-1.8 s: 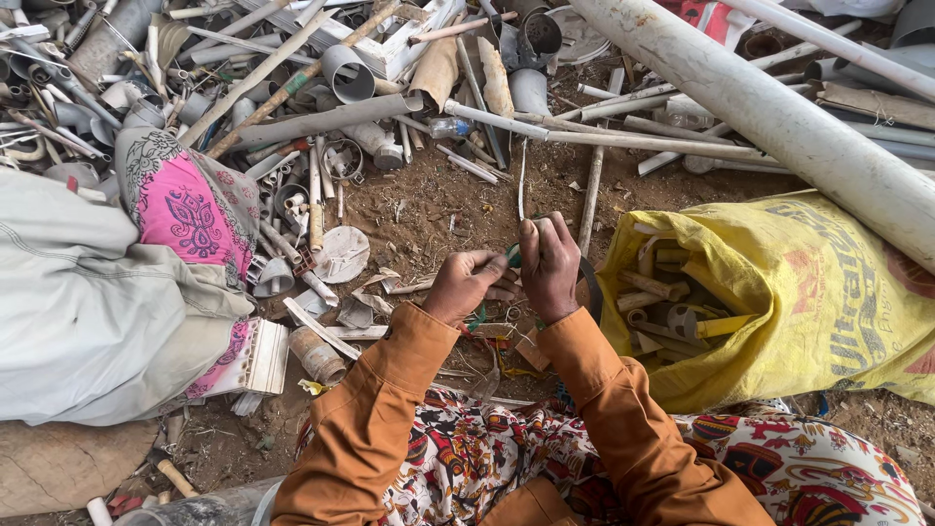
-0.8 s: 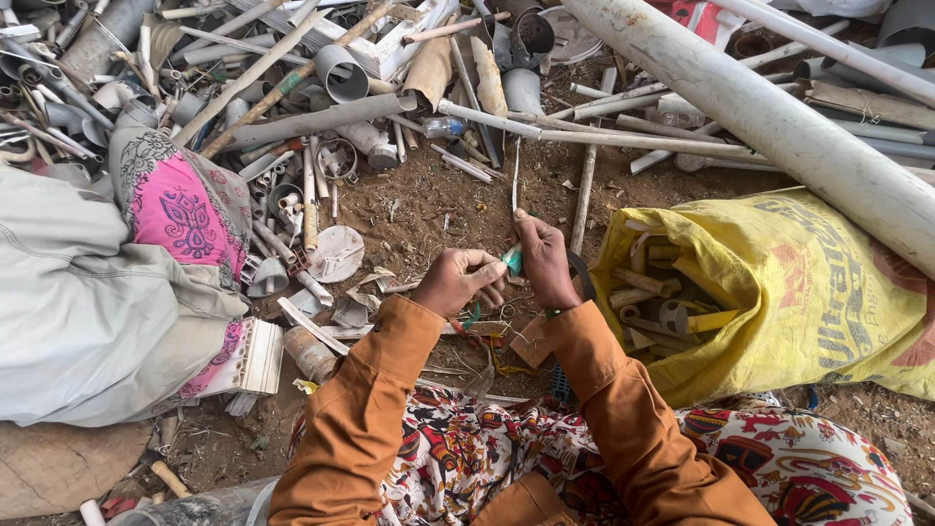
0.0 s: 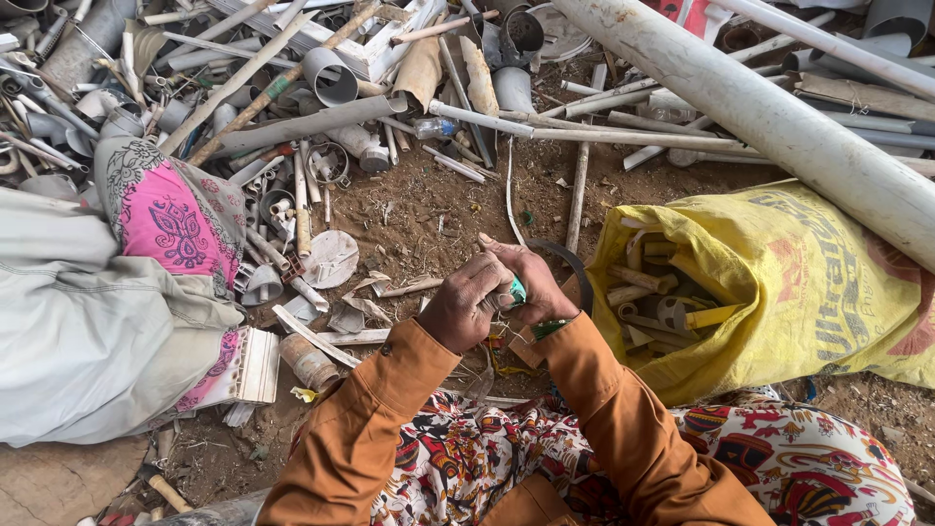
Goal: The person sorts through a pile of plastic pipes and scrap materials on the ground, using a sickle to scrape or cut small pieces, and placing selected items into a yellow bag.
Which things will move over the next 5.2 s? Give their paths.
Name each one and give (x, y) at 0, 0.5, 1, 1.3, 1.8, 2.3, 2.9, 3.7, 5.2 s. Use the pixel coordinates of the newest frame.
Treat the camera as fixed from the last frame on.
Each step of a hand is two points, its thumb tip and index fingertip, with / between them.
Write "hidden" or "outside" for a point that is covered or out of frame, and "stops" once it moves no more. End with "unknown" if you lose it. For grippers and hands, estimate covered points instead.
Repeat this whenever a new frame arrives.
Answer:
small green plastic piece: (516, 291) (534, 286) (538, 293) (533, 279) (526, 269) (512, 247) (480, 245) hidden (476, 245)
short cream pipe fitting: (504, 297) (511, 284) (512, 239) (524, 265) (530, 255) (521, 260) (503, 261) (498, 270) (493, 265)
left hand: (511, 296)/(502, 289) (526, 285)/(521, 269) (541, 311)/(522, 293) (534, 283)/(519, 279) (519, 268)/(505, 266) (507, 259)/(506, 259) (459, 248)/(469, 241) (478, 277)/(480, 258) (465, 236)/(463, 241)
right hand: (490, 258)/(477, 250) (513, 229)/(504, 237) (509, 232)/(511, 259) (528, 223)/(523, 237) (560, 211)/(541, 226) (511, 250)/(530, 241) (478, 260)/(489, 246) (473, 283)/(490, 258) (475, 278)/(480, 252)

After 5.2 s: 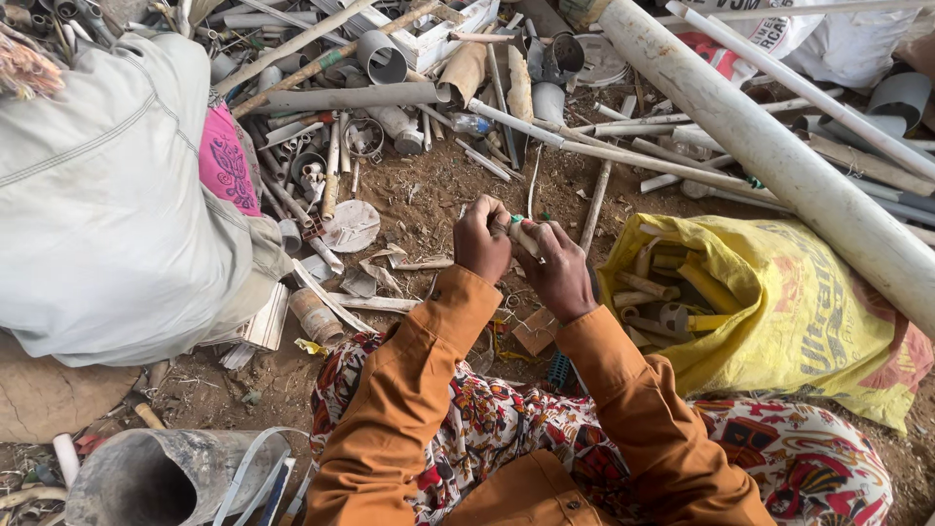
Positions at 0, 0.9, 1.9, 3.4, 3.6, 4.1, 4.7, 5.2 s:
small green plastic piece: (516, 221) (542, 210) (491, 166) (506, 180) (466, 170) (392, 227) (419, 288) (419, 288)
short cream pipe fitting: (527, 241) (555, 229) (505, 184) (541, 227) (561, 233) hidden hidden hidden
long flat metal blade: (464, 266) (464, 266) (464, 266) (464, 266) (464, 266) (464, 266) (464, 266) (414, 331)
left hand: (503, 213)/(500, 217) (545, 214)/(538, 212) (482, 137)/(484, 145) (496, 166)/(500, 168) (458, 155)/(461, 162) (404, 228)/(401, 221) (389, 223)/(364, 193) (381, 251)/(357, 225)
right hand: (514, 248)/(524, 224) (538, 239)/(539, 212) (508, 199)/(507, 145) (552, 238)/(546, 212) (566, 246)/(557, 219) (635, 263)/(610, 246) (585, 308)/(577, 308) (429, 331)/(413, 324)

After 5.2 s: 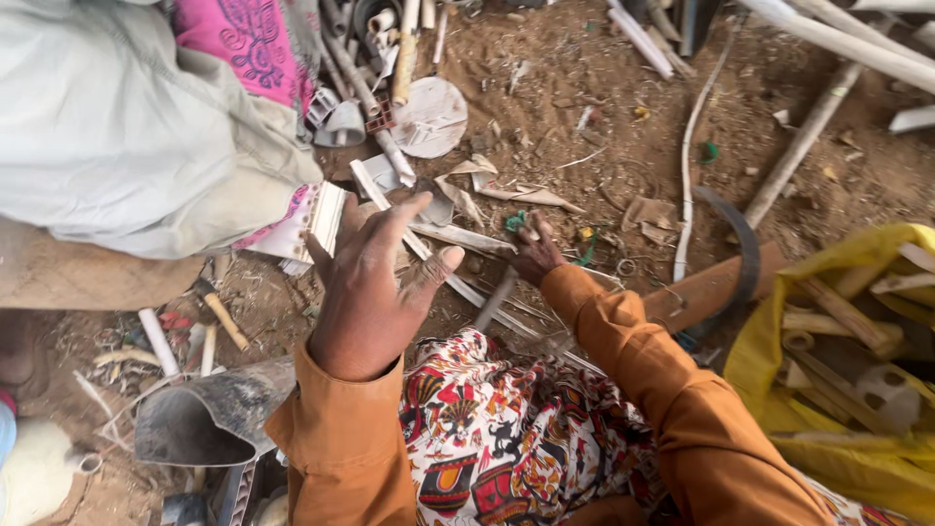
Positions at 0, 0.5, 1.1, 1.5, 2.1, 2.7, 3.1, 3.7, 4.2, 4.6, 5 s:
long flat metal blade: (497, 297) (491, 256) (439, 110) (428, 135) (391, 14) (465, 77) (530, 79) (615, 81) (665, 10) (691, 6) (647, 36)
grey-white plastic pipe ring: outside outside outside outside outside outside outside (463, 108) (489, 134) (486, 140) (524, 150)
bent beige plastic strip: (529, 196) (529, 196) (529, 196) (529, 196) (529, 196) (529, 196) (529, 196) (529, 196) (529, 196) (529, 196) (562, 152)
left hand: (457, 254)/(424, 198) (389, 254)/(356, 212) (415, 240)/(389, 222) (428, 241)/(404, 224) (450, 215)/(428, 194) (460, 210)/(443, 191) (458, 204)/(443, 190) (463, 217)/(446, 199) (501, 202)/(495, 169) (492, 180)/(488, 165) (542, 176)/(531, 171)
right hand: (517, 265)/(499, 251) (576, 244)/(583, 223) (544, 144)/(527, 127) (507, 165)/(503, 137) (437, 48)/(448, 43) (552, 84)/(560, 72) (537, 17)/(543, 13) (720, 54)/(706, 65) (724, 77)/(714, 65) (736, 97)/(730, 56) (629, 54)/(624, 45)

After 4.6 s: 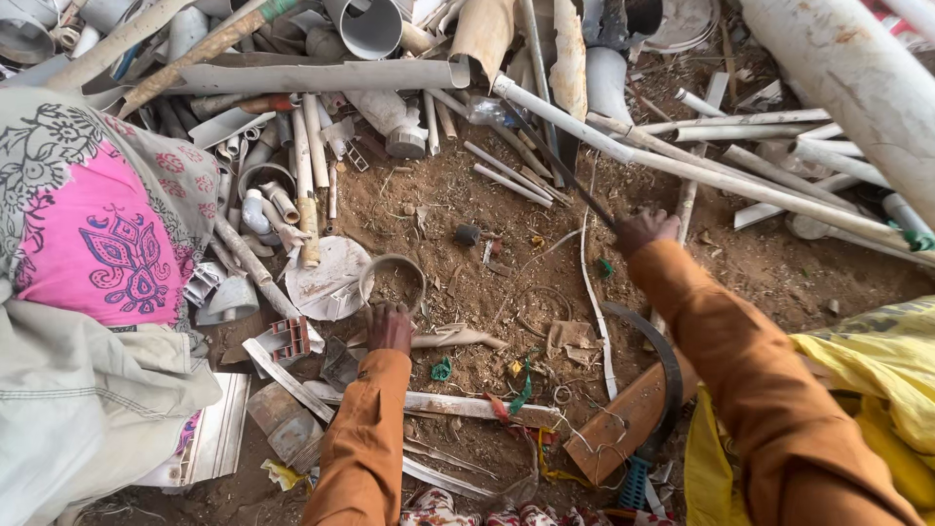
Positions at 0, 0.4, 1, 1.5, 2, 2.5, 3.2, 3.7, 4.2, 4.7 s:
long flat metal blade: (562, 168) (528, 182) (564, 192) stops
grey-white plastic pipe ring: (393, 286) (433, 293) (435, 296) (413, 267) (401, 287) (444, 300) (598, 305) (823, 393) hidden hidden
pair of short thin white pipes: (510, 175) (510, 175) (486, 174) (483, 165) (485, 184) (547, 248) (655, 388) outside hidden hidden
bent beige plastic strip: (459, 338) (473, 301) stops
left hand: (405, 324)/(398, 308) (456, 314)/(444, 309) (466, 324)/(458, 314) (434, 292)/(438, 296) (409, 295)/(415, 286) (407, 302)/(412, 295) (576, 320)/(587, 316) (818, 401)/(816, 402) (757, 395)/(748, 366) (497, 308)/(476, 276)
right hand: (617, 235)/(603, 200) (516, 193)/(510, 184) (519, 193)/(512, 181) (514, 189)/(514, 171) (513, 224)/(522, 222) (552, 297)/(560, 295) (621, 405)/(618, 406) (780, 480)/(769, 481) (934, 418)/(903, 435) (886, 392)/outside

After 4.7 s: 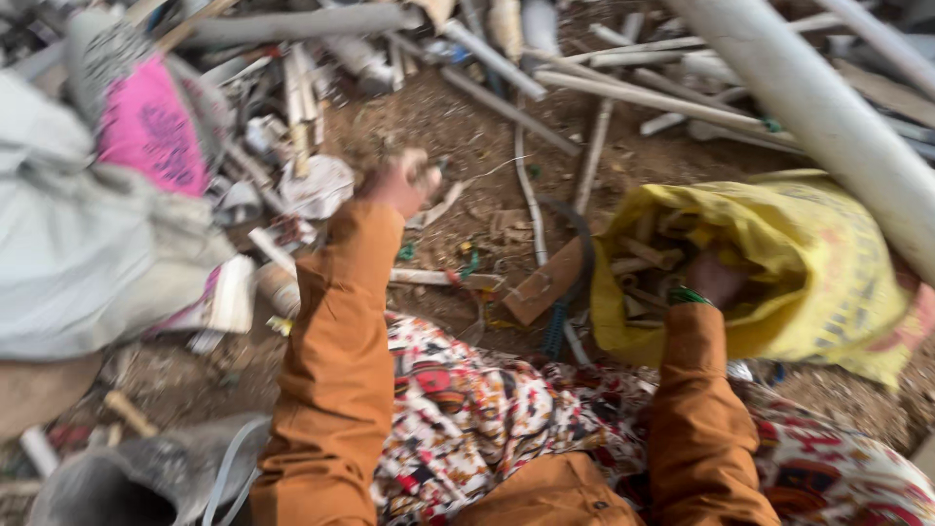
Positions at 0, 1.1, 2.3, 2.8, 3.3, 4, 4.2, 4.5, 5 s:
bent beige plastic strip: (438, 207) (446, 235) (454, 233) (438, 218) (458, 243) (458, 243) hidden hidden hidden
small white plastic shard: hidden (395, 231) (413, 240) (420, 247) (428, 255) (455, 200) (491, 208) (531, 218) hidden
left hand: (435, 176)/(421, 160) (373, 228)/(367, 220) (451, 278)/(448, 266) (422, 254)/(416, 247) (421, 264)/(415, 239) (450, 214)/(442, 205) (476, 229)/(476, 224) (514, 224)/(506, 183) (507, 245)/(499, 193)
right hand: (718, 233)/(769, 259) (641, 321)/(640, 289) (631, 316)/(622, 288) (627, 319)/(615, 289) (617, 315)/(606, 285) (583, 282)/(571, 244) (538, 238)/(531, 199) (550, 209)/(529, 214) (626, 219)/(626, 202)

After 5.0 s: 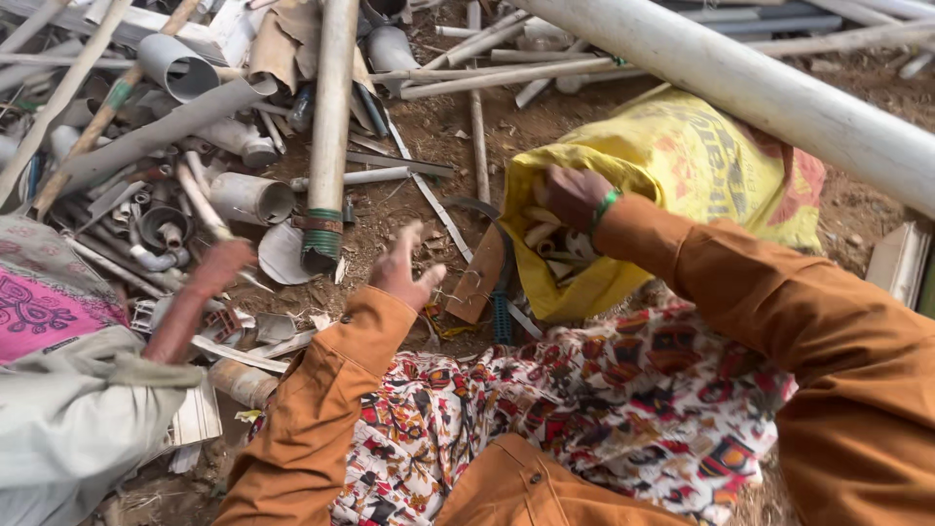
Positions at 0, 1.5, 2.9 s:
long cream pipe with green hose end: (332, 124) (342, 113) (369, 150)
left hand: (442, 269)/(416, 223) (422, 294)/(421, 278) (410, 254)/(387, 234)
right hand: (549, 204)/(544, 187) (350, 227)/(370, 232) (449, 293)/(466, 286)

